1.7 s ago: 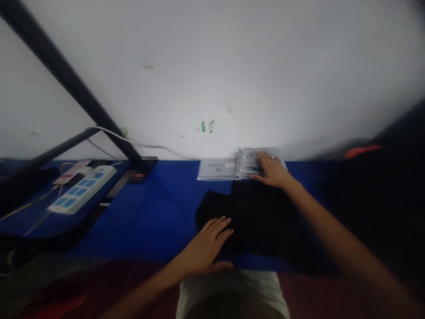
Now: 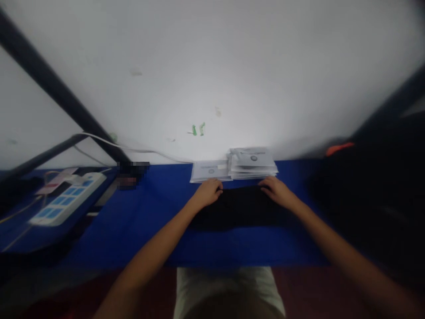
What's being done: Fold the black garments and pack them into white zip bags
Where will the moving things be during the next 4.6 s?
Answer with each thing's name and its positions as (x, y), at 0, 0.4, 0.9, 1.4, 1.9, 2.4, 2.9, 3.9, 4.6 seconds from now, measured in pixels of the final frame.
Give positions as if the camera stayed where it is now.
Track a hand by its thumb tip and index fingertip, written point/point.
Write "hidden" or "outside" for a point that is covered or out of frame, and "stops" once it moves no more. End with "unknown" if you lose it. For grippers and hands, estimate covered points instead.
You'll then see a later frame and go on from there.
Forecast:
white ROCKBROS zip bag: (211, 171) (211, 171) (211, 171) (211, 171) (211, 171) (211, 171) (212, 170) (204, 196) (221, 185)
black garment: (238, 206) (234, 204) (225, 208) (237, 205) (260, 203) (249, 192) (231, 205) (239, 203) (244, 206)
left hand: (221, 190)/(222, 189) (217, 208)/(219, 209) (187, 207)/(184, 201) (221, 194)/(220, 186) (248, 200)/(236, 189) (245, 194)/(241, 178) (207, 181)/(207, 177) (227, 194)/(219, 200) (238, 209)/(228, 212)
right hand: (263, 187)/(259, 186) (272, 207)/(266, 206) (261, 204)/(259, 203) (229, 195)/(226, 186) (279, 202)/(277, 196) (251, 206)/(240, 182) (234, 206)/(227, 188) (237, 200)/(232, 185) (235, 195)/(233, 186)

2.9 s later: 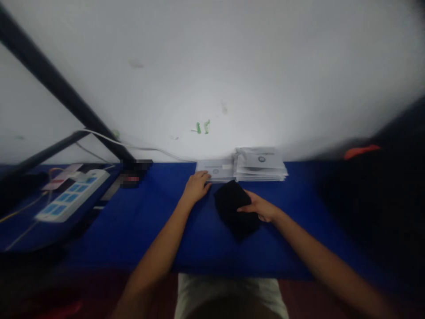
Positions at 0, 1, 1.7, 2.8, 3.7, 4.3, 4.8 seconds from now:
white ROCKBROS zip bag: (216, 170) (208, 199) (226, 188) (230, 191) (231, 208) (239, 198) (240, 207)
black garment: (236, 210) (244, 207) (249, 211) (249, 203) (247, 212) hidden hidden
left hand: (210, 182)/(211, 178) (231, 198)/(223, 204) (243, 216)/(232, 217) (240, 222)/(241, 220) (258, 240)/(265, 238) (222, 182)/(215, 172) (233, 188)/(235, 190)
right hand: (239, 212)/(232, 192) (242, 205)/(237, 188) (241, 200)/(238, 189) (245, 195)/(243, 183) (237, 201)/(235, 197) (249, 193)/(245, 187) (242, 196)/(237, 195)

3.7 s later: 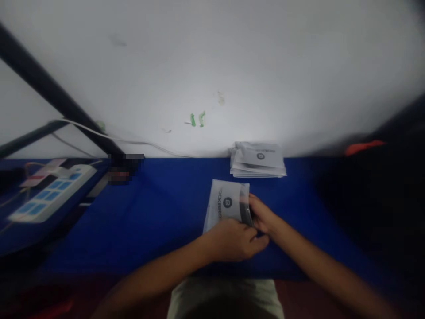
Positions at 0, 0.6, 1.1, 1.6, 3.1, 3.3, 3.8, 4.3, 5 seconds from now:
white ROCKBROS zip bag: (227, 206) (237, 196) (238, 205) (254, 191) (261, 206) (261, 207) (244, 192) (245, 184) (257, 155)
left hand: (255, 240)/(263, 237) (218, 179)/(211, 167) (230, 185)/(232, 187) (237, 193)/(240, 191) (252, 220)/(248, 230) (252, 222)/(243, 232) (229, 197)/(221, 208) (223, 188)/(222, 207) (221, 183)/(219, 194)
right hand: (234, 199)/(232, 194) (247, 191)/(243, 184) (240, 193)/(234, 192) (256, 182)/(247, 184) (258, 234)/(251, 227) (259, 233)/(250, 229) (274, 216)/(275, 216) (266, 205)/(256, 179) (244, 170)/(247, 150)

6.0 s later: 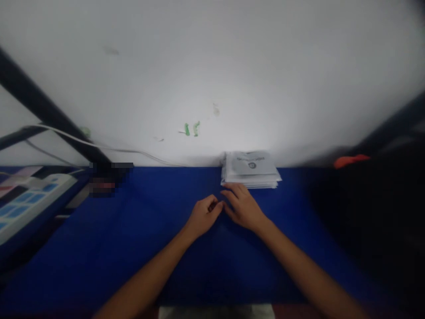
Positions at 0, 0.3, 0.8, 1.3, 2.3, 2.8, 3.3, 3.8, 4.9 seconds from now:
white ROCKBROS zip bag: (253, 165) (253, 165) (253, 165) (253, 165) (253, 165) (254, 166) (245, 238) (223, 257) (216, 240)
left hand: (223, 203)/(219, 210) (219, 207)/(217, 194) (219, 207)/(216, 192) (219, 208)/(216, 192) (219, 208)/(216, 193) (219, 208)/(216, 193) (197, 178)/(206, 185) (221, 204)/(216, 214) (209, 195)/(208, 200)
right hand: (225, 203)/(220, 192) (226, 208)/(225, 194) (227, 209)/(223, 200) (227, 211)/(224, 205) (240, 185)/(237, 188) (258, 177)/(257, 182) (247, 204)/(246, 206) (225, 203)/(228, 213) (218, 229)/(214, 222)

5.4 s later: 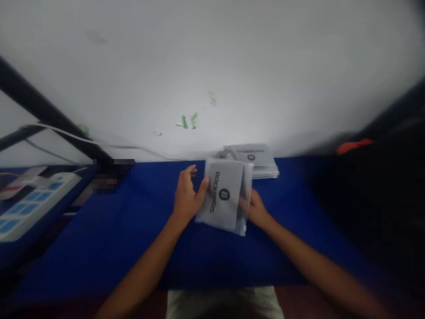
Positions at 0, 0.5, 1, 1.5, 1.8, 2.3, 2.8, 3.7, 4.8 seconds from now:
white ROCKBROS zip bag: (225, 195) (213, 175) (208, 166) (193, 171) stops
black garment: hidden (236, 192) (229, 198) (226, 231) (227, 228) (227, 225) (231, 219) (226, 223) (241, 219)
left hand: (206, 179)/(197, 167) (191, 172)/(187, 177) (188, 174)/(184, 177) (176, 173)/(165, 169) (181, 175)/(171, 169) (229, 210)/(226, 200) (241, 218)/(231, 205) (179, 207)/(167, 208) (222, 214)/(217, 207)
right hand: (232, 195)/(228, 192) (239, 185)/(236, 178) (237, 187)/(233, 182) (229, 211)/(225, 205) (230, 210)/(225, 200) (230, 204)/(230, 198) (236, 196)/(230, 191) (262, 209)/(255, 196) (242, 211)/(243, 206)

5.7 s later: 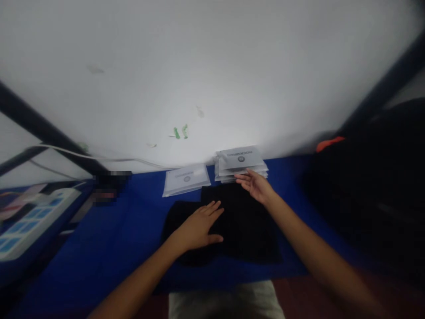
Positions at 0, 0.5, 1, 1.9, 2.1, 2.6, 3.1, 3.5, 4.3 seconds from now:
white ROCKBROS zip bag: (241, 159) (243, 177) (234, 214) (223, 251) (207, 231) (200, 227) (205, 231) (210, 230) (220, 190)
left hand: (222, 242)/(224, 211) (227, 222)/(226, 205) (201, 194)/(204, 191) (217, 208)/(211, 217) (196, 191)/(195, 199) (191, 188)/(191, 196) (195, 190)/(196, 198) (198, 190)/(199, 197) (211, 211)/(213, 211)
right hand: (246, 171)/(243, 173) (258, 166)/(253, 168) (237, 186)/(233, 190) (217, 204)/(225, 213) (219, 209)/(229, 216) (220, 208)/(214, 200) (221, 210)/(217, 204) (219, 213)/(216, 210) (229, 187)/(227, 185)

